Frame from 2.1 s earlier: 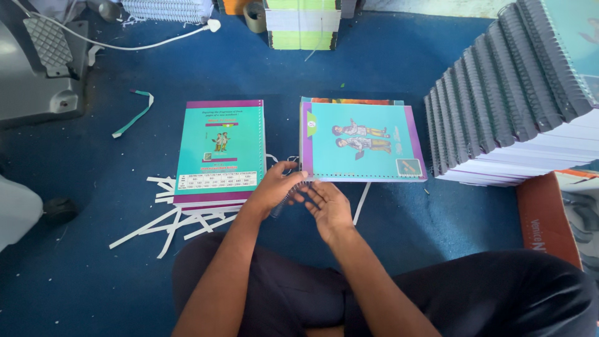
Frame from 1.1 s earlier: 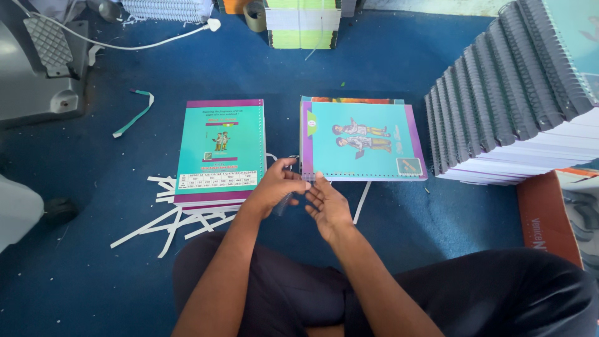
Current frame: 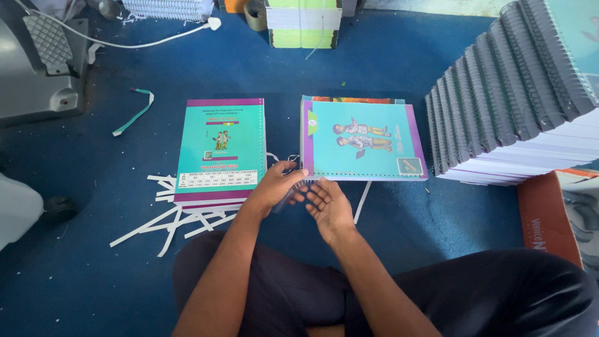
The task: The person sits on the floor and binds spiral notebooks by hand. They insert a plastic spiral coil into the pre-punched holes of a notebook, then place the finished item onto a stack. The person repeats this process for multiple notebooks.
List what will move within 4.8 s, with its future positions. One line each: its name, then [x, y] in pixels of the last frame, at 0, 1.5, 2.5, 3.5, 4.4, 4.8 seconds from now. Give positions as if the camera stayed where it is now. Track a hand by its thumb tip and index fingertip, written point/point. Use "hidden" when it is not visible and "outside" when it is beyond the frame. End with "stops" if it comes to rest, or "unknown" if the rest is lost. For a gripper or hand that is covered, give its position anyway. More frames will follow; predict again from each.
right hand: [325, 178]/[316, 183] [329, 177]/[320, 181] [322, 179]/[321, 181] [324, 178]/[321, 182] [339, 176]/[324, 184] [338, 179]/[325, 182]

